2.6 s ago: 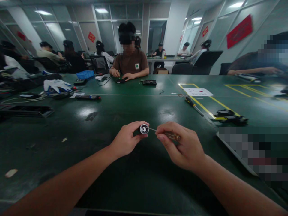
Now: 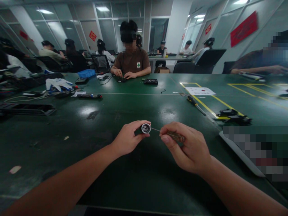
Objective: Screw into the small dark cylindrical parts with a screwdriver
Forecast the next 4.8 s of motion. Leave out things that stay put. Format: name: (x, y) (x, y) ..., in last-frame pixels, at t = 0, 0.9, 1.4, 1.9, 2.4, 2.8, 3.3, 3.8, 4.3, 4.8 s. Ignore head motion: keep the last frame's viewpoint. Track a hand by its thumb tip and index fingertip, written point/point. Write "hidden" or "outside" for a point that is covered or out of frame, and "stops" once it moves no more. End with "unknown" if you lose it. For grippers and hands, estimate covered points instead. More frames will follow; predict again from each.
small screwdriver with clear amber handle: (170, 134) (170, 136) (171, 136) (171, 136) (171, 136) (170, 136) (170, 138) (165, 143) stops
dark cylindrical part with silver rim: (144, 128) (144, 128) (144, 128) (143, 127) (144, 129) (144, 128) (144, 129) (143, 131) (137, 131) (138, 131)
left hand: (149, 135)/(151, 123) (148, 134)/(151, 123) (148, 134)/(151, 123) (148, 133)/(150, 122) (148, 134)/(150, 124) (148, 133)/(150, 124) (149, 135)/(149, 124) (148, 134)/(147, 124) (149, 134)/(143, 133) (147, 132)/(142, 133)
right hand: (163, 136)/(162, 136) (164, 136)/(162, 137) (164, 137)/(162, 137) (164, 137)/(161, 137) (164, 137)/(161, 137) (163, 137)/(162, 138) (162, 139)/(160, 138) (159, 145)/(157, 145) (156, 146)/(154, 143) (155, 144)/(153, 142)

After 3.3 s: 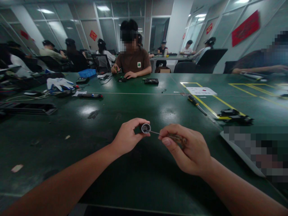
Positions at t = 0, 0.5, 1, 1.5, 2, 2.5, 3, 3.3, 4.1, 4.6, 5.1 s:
small screwdriver with clear amber handle: (171, 137) (166, 142) (164, 142) (165, 142) (163, 142) (160, 141) (163, 136) (152, 144) (145, 138) (169, 125) (170, 125)
dark cylindrical part with silver rim: (144, 128) (143, 130) (138, 130) (139, 131) (140, 132) (139, 130) (139, 129) (138, 127) (136, 125) (132, 126) (143, 140)
small metal insert: hidden hidden hidden hidden hidden hidden hidden hidden (141, 128) (148, 142) (146, 141)
left hand: (149, 134)/(150, 124) (149, 133)/(147, 124) (150, 134)/(144, 133) (148, 132)/(143, 133) (147, 133)/(143, 134) (150, 132)/(143, 132) (149, 131)/(143, 131) (144, 129)/(140, 130) (142, 129)/(138, 128) (140, 131)/(134, 129) (150, 143)/(147, 139)
right hand: (163, 138)/(161, 138) (160, 144)/(158, 144) (157, 145)/(155, 143) (156, 144)/(154, 141) (153, 145)/(152, 143) (152, 142)/(150, 141) (156, 138)/(154, 136) (148, 147)/(142, 143) (143, 150)/(140, 148) (163, 124)/(162, 125) (164, 123)/(163, 124)

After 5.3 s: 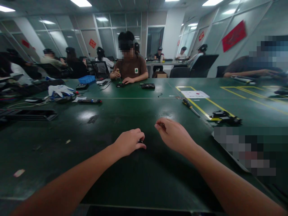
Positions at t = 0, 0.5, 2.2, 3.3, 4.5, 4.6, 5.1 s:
small screwdriver with clear amber handle: (162, 126) (161, 125) (164, 123) (172, 128) (158, 136) stops
dark cylindrical part with silver rim: (140, 140) (130, 126) hidden hidden hidden hidden hidden
dark cylindrical part with silver rim: hidden hidden (44, 125) (145, 133) (142, 132) stops
left hand: (146, 147)/(142, 142) (137, 124)/(135, 127) (57, 123)/(52, 119) (151, 138)/(150, 127) (147, 136)/(148, 127) stops
right hand: (157, 125)/(156, 126) (156, 124)/(155, 126) (158, 122)/(156, 123) (166, 128)/(162, 125) (155, 138)/(151, 138) (154, 138)/(151, 138) (154, 137)/(151, 135)

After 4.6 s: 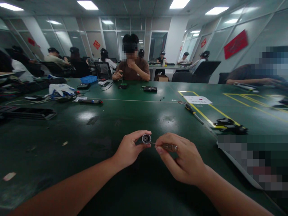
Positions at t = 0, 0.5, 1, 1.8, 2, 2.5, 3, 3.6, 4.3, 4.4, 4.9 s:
small screwdriver with clear amber handle: (165, 146) (166, 145) (164, 149) (170, 136) (167, 136) (170, 134) (165, 140) (168, 138) (163, 141) (163, 142) (167, 134)
dark cylindrical part with silver rim: (144, 139) (145, 139) (146, 141) (146, 136) stops
left hand: (151, 145)/(152, 133) (152, 145)/(152, 133) (151, 145)/(154, 135) (148, 142)/(150, 132) (148, 141)/(151, 131) (146, 139)/(150, 130) (147, 139)/(150, 130) (146, 139)/(149, 129) stops
right hand: (160, 148)/(157, 148) (160, 147)/(157, 145) (157, 148)/(154, 148) (165, 137)/(163, 136) (163, 137)/(161, 136) (163, 135)/(161, 134) (160, 142)/(157, 140) (164, 139)/(162, 138) (158, 142)/(155, 139) (158, 142)/(155, 139) (162, 135)/(160, 134)

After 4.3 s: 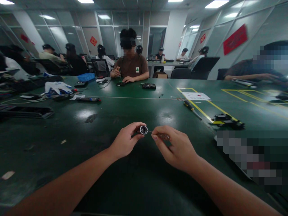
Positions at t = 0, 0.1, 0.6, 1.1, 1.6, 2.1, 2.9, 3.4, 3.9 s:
small screwdriver with clear amber handle: (161, 137) (161, 138) (165, 129) (166, 133) (164, 132) (168, 133) (162, 134) (159, 136) (161, 134)
right hand: (156, 138)/(153, 135) (156, 137)/(153, 135) (160, 131)/(158, 130) (161, 134)/(160, 133) (160, 133)/(157, 132) (162, 133)/(161, 132) (157, 136)/(155, 134) (155, 138)/(152, 135) (157, 136)/(155, 134)

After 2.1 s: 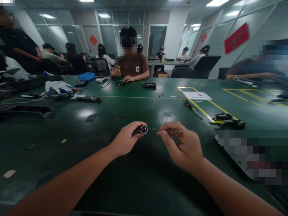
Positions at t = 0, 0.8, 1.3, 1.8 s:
small screwdriver with clear amber handle: (168, 131) (162, 132) (159, 134) (161, 132)
right hand: (162, 131)/(161, 131) (157, 134)/(155, 132) (154, 137)/(152, 134) (156, 135)/(154, 132)

